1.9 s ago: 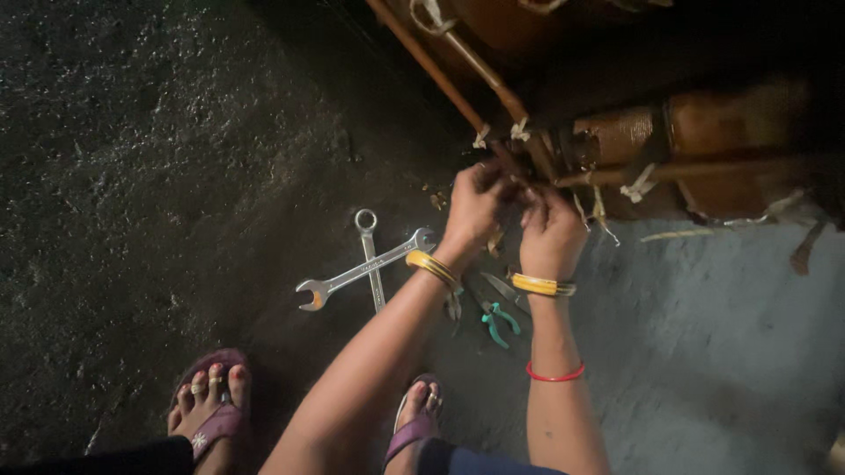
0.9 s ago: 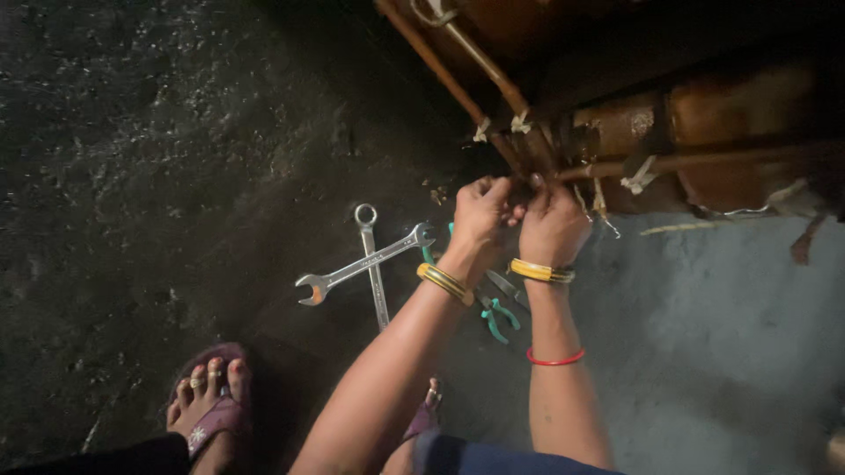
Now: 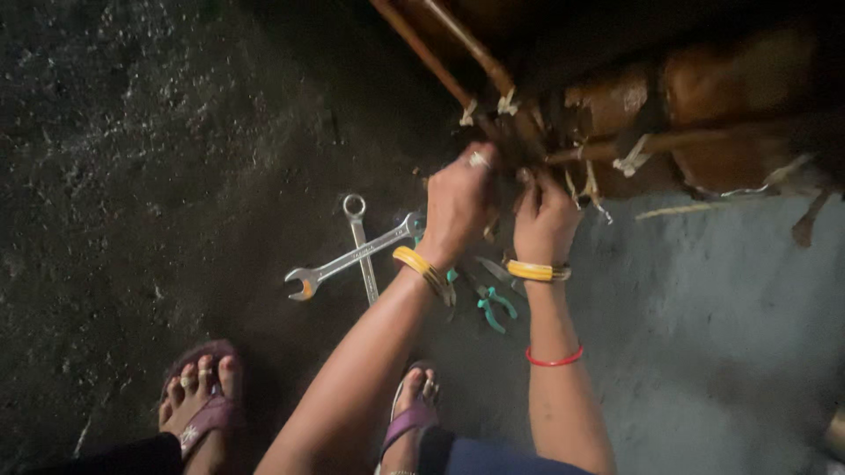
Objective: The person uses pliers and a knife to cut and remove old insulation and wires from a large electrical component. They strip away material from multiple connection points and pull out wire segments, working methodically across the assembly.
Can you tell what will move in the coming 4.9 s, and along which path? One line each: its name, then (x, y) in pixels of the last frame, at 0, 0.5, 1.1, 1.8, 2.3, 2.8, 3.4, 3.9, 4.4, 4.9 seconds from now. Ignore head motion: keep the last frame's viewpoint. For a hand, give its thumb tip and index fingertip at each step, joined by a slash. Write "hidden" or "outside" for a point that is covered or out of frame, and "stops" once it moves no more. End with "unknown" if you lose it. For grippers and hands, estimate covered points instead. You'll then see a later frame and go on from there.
green-handled long-nose pliers: (486, 297) (486, 297) (486, 297) (486, 297) (486, 297) (486, 297) (486, 297) (486, 297) (486, 297) (477, 320)
left hand: (489, 183)/(491, 166) (481, 187)/(464, 194) (486, 166)/(491, 163) (488, 176)/(498, 171) (500, 187)/(499, 180) (482, 165)/(486, 161) (477, 149)/(481, 151) (472, 156)/(473, 157) (466, 153)/(458, 155) (470, 146)/(472, 146)
right hand: (528, 175)/(527, 170) (517, 175)/(527, 163) (504, 166)/(508, 188) (504, 177)/(509, 183) (507, 177)/(513, 185) (494, 177)/(504, 172) (496, 182)/(498, 178) (490, 206)/(498, 178) (512, 307)/(518, 294) (461, 320)/(474, 311)

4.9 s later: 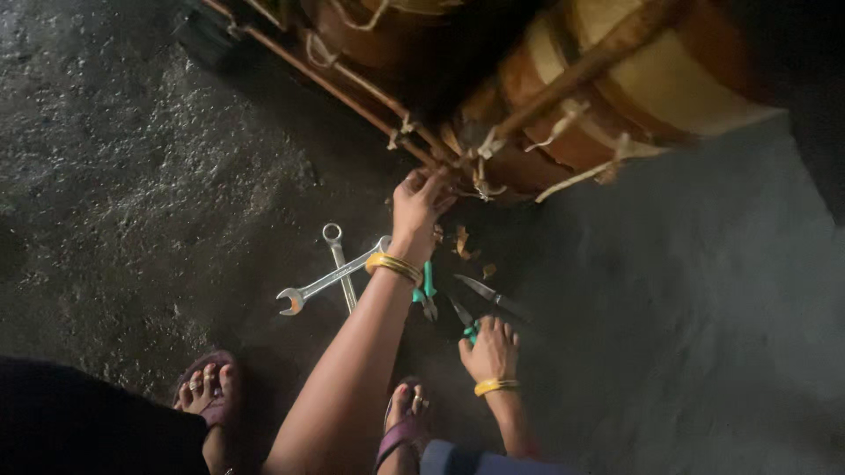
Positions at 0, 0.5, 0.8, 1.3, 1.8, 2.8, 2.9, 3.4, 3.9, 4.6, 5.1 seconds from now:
green-handled long-nose pliers: (471, 330) (457, 239) (449, 216) (449, 214) (450, 213) (453, 221) (457, 220) (463, 223) (458, 211) (472, 230) (497, 226)
left hand: (439, 164)/(443, 163) (443, 164)/(445, 159) (445, 159)/(450, 157) (451, 160)/(457, 156) (451, 160)/(457, 154) (462, 166)/(467, 163) (461, 166)/(465, 165) (461, 165)/(465, 168) (455, 164)/(460, 165) (460, 174)/(463, 166) (452, 176)/(460, 165)
right hand: (470, 333)/(483, 323) (462, 260)/(451, 258) (458, 233)/(452, 236) (463, 231)/(459, 236) (463, 223)/(462, 231) (464, 222)/(451, 236) (470, 223)/(458, 238) (474, 229)/(461, 242) (488, 210)/(464, 233) (486, 240)/(460, 240) (488, 236)/(486, 241)

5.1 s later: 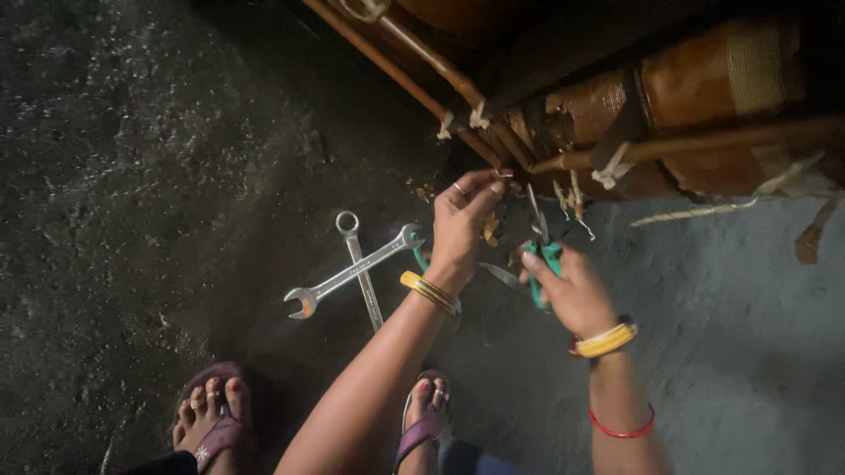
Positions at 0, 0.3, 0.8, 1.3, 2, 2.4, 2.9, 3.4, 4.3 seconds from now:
green-handled long-nose pliers: (543, 247) (532, 241) (515, 240) (524, 229) (504, 274) (492, 274) stops
left hand: (496, 184)/(504, 171) (496, 180)/(501, 175) (496, 183)/(501, 172) (494, 178)/(502, 166) (495, 176)/(508, 168) (494, 176)/(495, 175) (490, 186)/(482, 180) (485, 190)/(490, 178) (490, 183)/(483, 183)
right hand: (526, 251)/(520, 254) (525, 252)/(530, 256) (499, 236)/(514, 235) (508, 239)/(509, 239) (496, 279)/(519, 278) (515, 188)/(518, 177) (520, 190)/(521, 183) stops

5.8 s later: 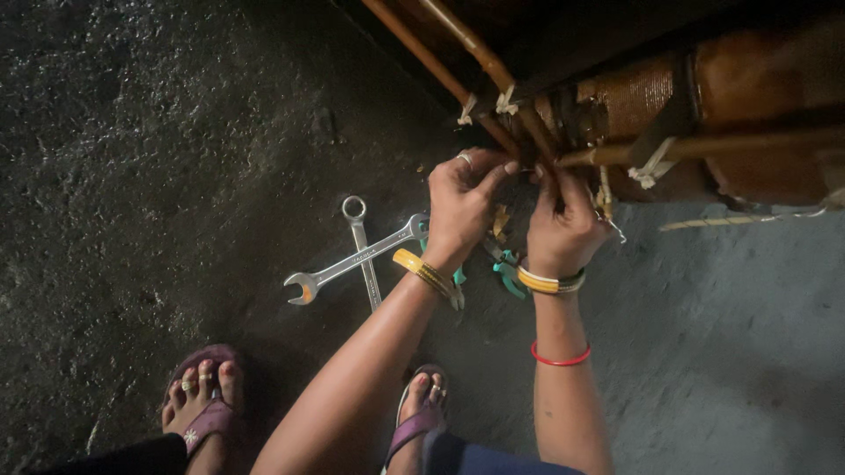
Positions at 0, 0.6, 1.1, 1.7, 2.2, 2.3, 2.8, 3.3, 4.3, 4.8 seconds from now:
left hand: (511, 166)/(511, 164) (510, 160)/(515, 159) (509, 167)/(515, 168) (525, 167)/(524, 155) (520, 171)/(519, 151) (520, 171)/(523, 152) (517, 152)/(532, 149) (506, 155)/(513, 150) (510, 149)/(506, 146) (518, 151)/(515, 152)
right hand: (551, 169)/(550, 163) (521, 194)/(528, 179) (556, 158)/(561, 159) (546, 173)/(553, 165) (550, 170)/(548, 160) (547, 170)/(545, 160) (527, 187)/(528, 169) (529, 174)/(535, 169) (545, 165)/(550, 158) (552, 170)/(554, 166)

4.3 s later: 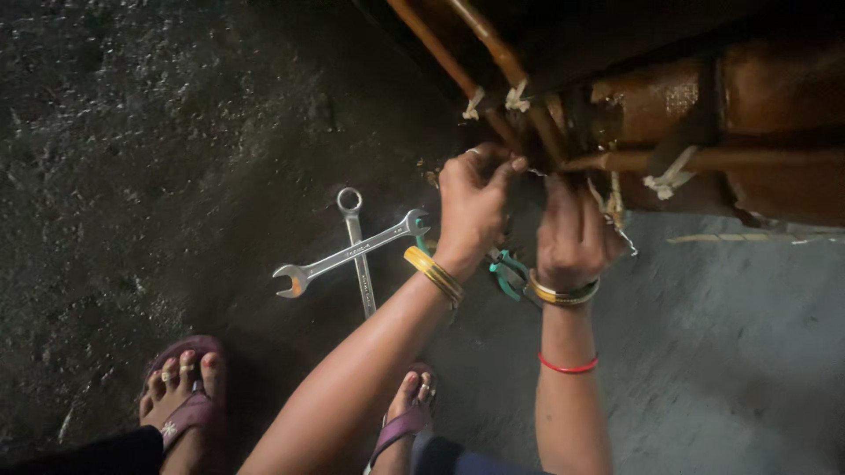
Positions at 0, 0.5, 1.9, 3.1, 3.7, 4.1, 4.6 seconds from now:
thin wire lead with paper insulation: (536, 173) (537, 175) (539, 179) (522, 191) (530, 173) (524, 182) (524, 192)
right hand: (555, 178)/(560, 172) (558, 184)/(561, 180) (566, 179)/(570, 184) (526, 223)/(522, 213) (551, 172)/(552, 188) (533, 190)/(536, 188) (536, 211)/(531, 202)

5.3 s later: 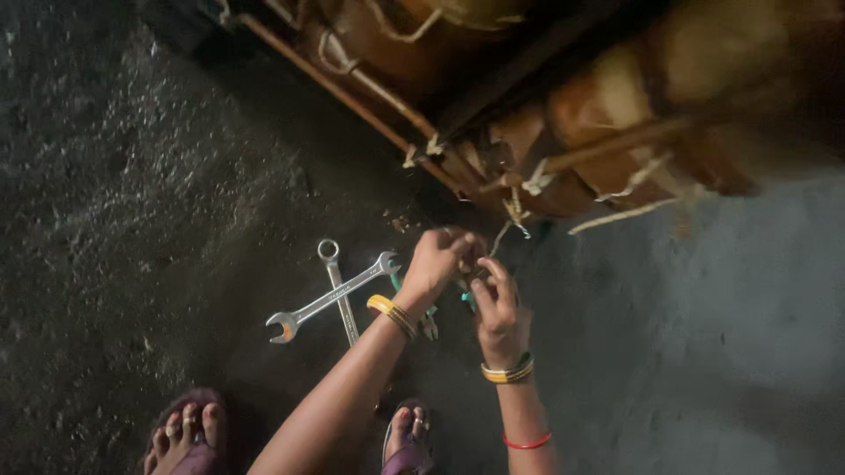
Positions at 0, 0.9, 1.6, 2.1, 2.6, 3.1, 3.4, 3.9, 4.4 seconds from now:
dark-handled knife: hidden hidden hidden hidden hidden (585, 354) outside (844, 179) outside
thin wire lead with paper insulation: (496, 241) (491, 237) (542, 257) (542, 257) (542, 257) (542, 257) hidden hidden hidden
left hand: (473, 236)/(481, 245) (477, 286)/(474, 278) (567, 241)/(538, 230) (816, 73)/(839, 71) (774, 105)/(777, 93) (841, 89)/outside (837, 92)/(839, 54) outside outside
right hand: (484, 282)/(476, 273) (515, 320)/(524, 301) (503, 338)/(520, 311) (552, 338)/(555, 315) (516, 314)/(516, 300) (572, 343)/(568, 324) (836, 360)/outside (840, 233)/outside (841, 257)/(823, 237)

